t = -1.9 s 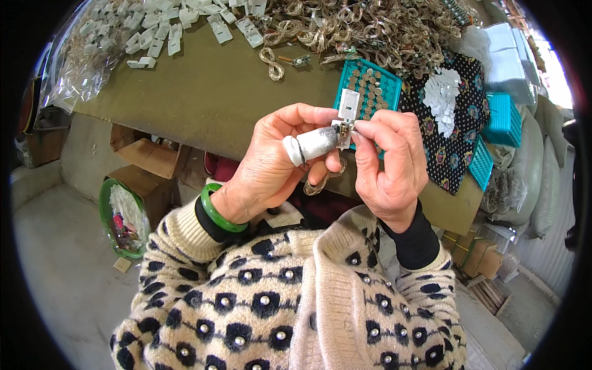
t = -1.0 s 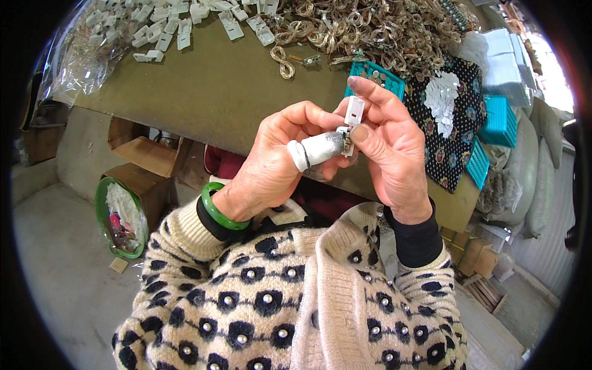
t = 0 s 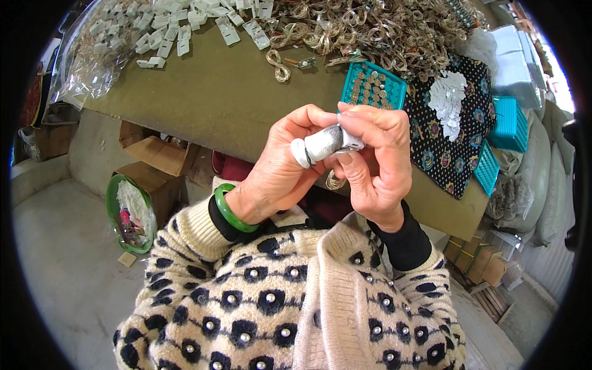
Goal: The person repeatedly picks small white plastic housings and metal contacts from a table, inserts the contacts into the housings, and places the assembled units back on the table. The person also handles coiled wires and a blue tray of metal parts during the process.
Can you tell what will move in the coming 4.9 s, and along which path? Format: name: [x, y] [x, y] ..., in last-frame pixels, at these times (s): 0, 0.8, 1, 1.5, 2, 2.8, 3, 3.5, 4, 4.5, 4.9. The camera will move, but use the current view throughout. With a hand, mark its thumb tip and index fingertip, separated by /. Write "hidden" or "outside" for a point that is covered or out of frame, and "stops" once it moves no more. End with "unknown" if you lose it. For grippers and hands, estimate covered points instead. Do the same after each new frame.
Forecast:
white plastic housing with coiled wire: [350, 142] [325, 142] [327, 143] [330, 147] [333, 147] [330, 144] [330, 140] [333, 141] [338, 142] [329, 143] [300, 120]
left hand: [327, 131]/[335, 119] [302, 138]/[318, 124] [306, 140]/[323, 126] [312, 143]/[323, 128] [320, 144]/[328, 129] [298, 134]/[329, 123] [305, 129]/[328, 119] [313, 129]/[331, 122] [320, 132]/[334, 126] [318, 132]/[332, 125] [278, 108]/[300, 98]
right hand: [338, 147]/[342, 120] [450, 113]/[449, 94] [432, 125]/[429, 108] [434, 128]/[436, 120] [413, 116]/[416, 115] [352, 137]/[344, 131] [350, 138]/[341, 131] [347, 141]/[346, 134] [353, 140]/[357, 131] [344, 140]/[343, 137] [322, 72]/[317, 67]

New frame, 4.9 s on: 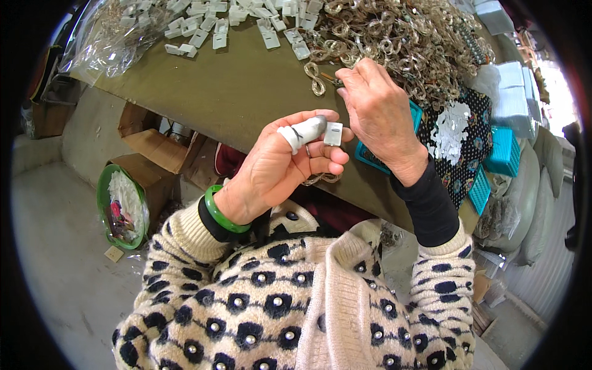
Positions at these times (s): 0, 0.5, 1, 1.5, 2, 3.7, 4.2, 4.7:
white plastic housing with coiled wire: [333, 134] [327, 129] [309, 122] [332, 151] hidden hidden hidden [319, 119]
white hinged plastic housing: [268, 34] [268, 34] [268, 34] [268, 34] [268, 34] [269, 35] [297, 92] [346, 113]
coiled wire with metal contact: [315, 79] [378, 70] [381, 104] [379, 153] [381, 147] [357, 152] [362, 148] [379, 149]
left hand: [314, 119]/[334, 113] [319, 118]/[331, 109] [339, 118]/[343, 108] [334, 128]/[347, 123] [340, 134]/[347, 129] [266, 34]/[259, 26] [288, 100]/[293, 81] [341, 134]/[346, 96]
right hand: [353, 91]/[350, 86] [357, 89]/[357, 83] [389, 126]/[416, 91] [361, 152]/[371, 137] [368, 142]/[370, 136] [361, 157]/[363, 151] [357, 149]/[363, 146] [366, 145]/[373, 141]

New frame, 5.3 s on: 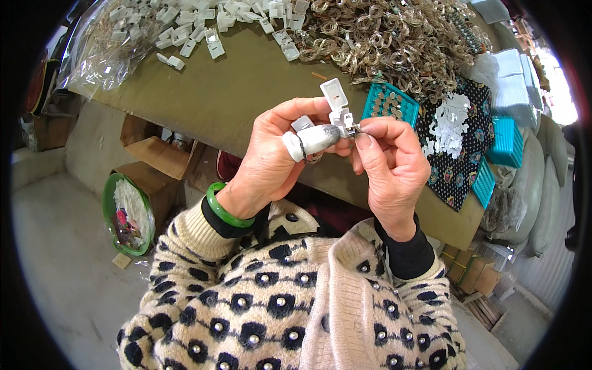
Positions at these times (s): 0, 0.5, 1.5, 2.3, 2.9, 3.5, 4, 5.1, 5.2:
white plastic housing with coiled wire: [303, 125] [310, 136] [320, 150] [301, 142] [318, 144] [320, 141] [315, 140] [311, 134] [311, 134]
white hinged plastic housing: [338, 105] [350, 120] [346, 123] [351, 135] [374, 137] [377, 133] [365, 129] [349, 122] [350, 122]
coiled wire with metal contact: [353, 131] [358, 138] hidden [345, 164] [340, 173] [334, 184] [331, 181] [326, 176] [326, 176]
left hand: [319, 128]/[330, 101] [344, 149]/[340, 121] [326, 124]/[338, 116] [319, 139]/[338, 121] [327, 147]/[346, 130] [336, 143]/[350, 125] [336, 137]/[348, 124] [335, 134]/[345, 121] [335, 134]/[345, 120]
right hand: [362, 138]/[365, 131] [365, 144]/[365, 138] [358, 145]/[364, 143] [409, 115]/[412, 112] [402, 108]/[401, 103] [408, 114]/[408, 112] [413, 118]/[412, 112] [409, 125]/[408, 118] [408, 125]/[408, 119]

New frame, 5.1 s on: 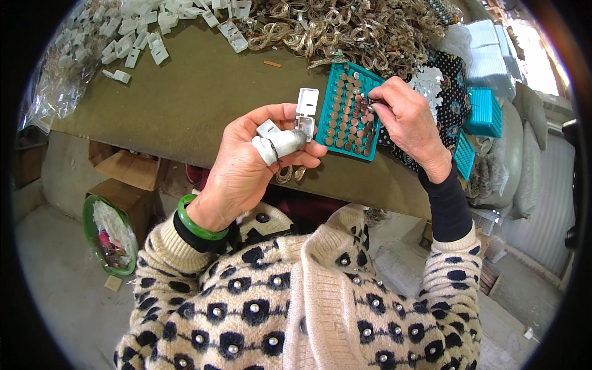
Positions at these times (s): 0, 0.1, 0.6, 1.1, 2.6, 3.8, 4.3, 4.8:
white plastic housing with coiled wire: [268, 129] [268, 129] [268, 129] [271, 135] [279, 131] [274, 149] [279, 142] [289, 142]
white hinged plastic housing: [305, 114] [305, 114] [307, 112] [312, 115] [321, 114] [324, 133] [327, 127] [335, 137]
coiled wire with metal contact: [290, 173] [291, 173] [292, 172] [295, 171] [302, 175] hidden [317, 173] [328, 173]
silver button cell: hidden hidden [371, 101] [350, 120] [322, 125] hidden hidden hidden
left hand: [295, 126]/[305, 109] [294, 127]/[305, 108] [294, 129]/[302, 104] [308, 136]/[307, 113] [300, 124]/[316, 107] [304, 146]/[310, 135] [299, 136]/[315, 123] [311, 141]/[319, 127]
right hand: [378, 104]/[377, 97] [377, 105]/[377, 98] [377, 106]/[377, 99] [357, 126]/[360, 118] [366, 98]/[367, 92] [332, 144]/[328, 118] [343, 113]/[339, 92] [346, 120]/[354, 114]

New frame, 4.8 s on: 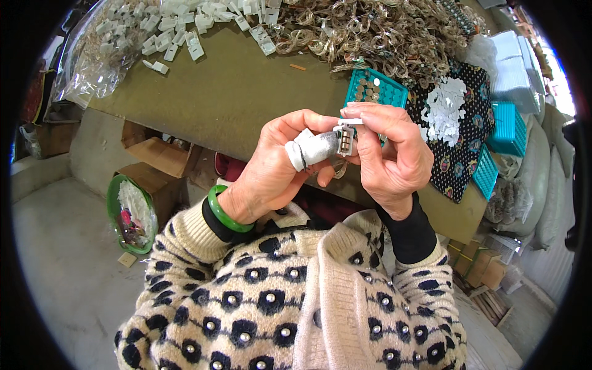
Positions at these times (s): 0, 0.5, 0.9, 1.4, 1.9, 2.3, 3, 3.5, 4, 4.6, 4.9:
white plastic housing with coiled wire: [304, 137] [298, 142] [294, 146] [288, 151] [308, 141] [306, 140] hidden hidden hidden hidden hidden
white hinged plastic housing: [348, 136] [345, 148] [334, 156] [318, 154] [335, 149] [331, 149] [326, 135] [324, 138] [336, 143] [335, 142] [289, 144]
coiled wire with metal contact: [339, 169] [329, 176] [323, 181] [315, 186] [316, 185] [314, 186] [303, 171] [292, 178] [300, 179] [318, 183] [288, 177]
left hand: [324, 137]/[334, 126] [319, 136]/[329, 130] [315, 141]/[316, 148] [300, 147]/[308, 140] [321, 141]/[325, 134] [317, 142]/[320, 132] [297, 128]/[323, 117] [304, 127]/[321, 119] [321, 130]/[331, 128] [318, 128]/[333, 122] [281, 124]/[293, 124]
right hand: [360, 121]/[366, 115] [337, 153]/[340, 128] [323, 157]/[332, 134] [408, 164]/[408, 153] [421, 114]/[425, 108] [425, 112]/[430, 111] [354, 135]/[344, 124] [341, 138]/[335, 128] [349, 141]/[352, 135] [353, 136]/[353, 129] [319, 71]/[320, 65]

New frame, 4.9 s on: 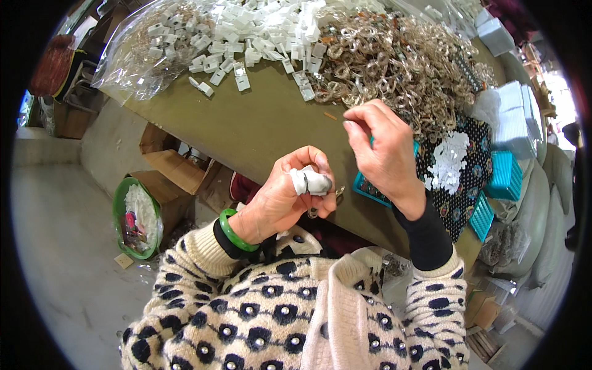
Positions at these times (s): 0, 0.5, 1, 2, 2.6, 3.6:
white hinged plastic housing: [321, 183] [299, 171] [303, 160] [313, 139] [298, 136] [297, 130]
coiled wire with metal contact: [316, 211] [304, 191] [305, 185] hidden hidden hidden
coiled wire with metal contact: hidden [329, 84] [351, 110] [356, 137] [371, 120] [347, 144]
left hand: [318, 166]/[325, 167] [300, 146]/[315, 144] [313, 135]/[323, 123] [335, 135]/[346, 132] [321, 129]/[332, 128] [330, 131]/[332, 124]
right hand: [351, 124]/[352, 119] [326, 86]/[332, 77] [388, 87]/[373, 78] [357, 140]/[359, 121] [380, 120]/[381, 104] [345, 139]/[348, 125]

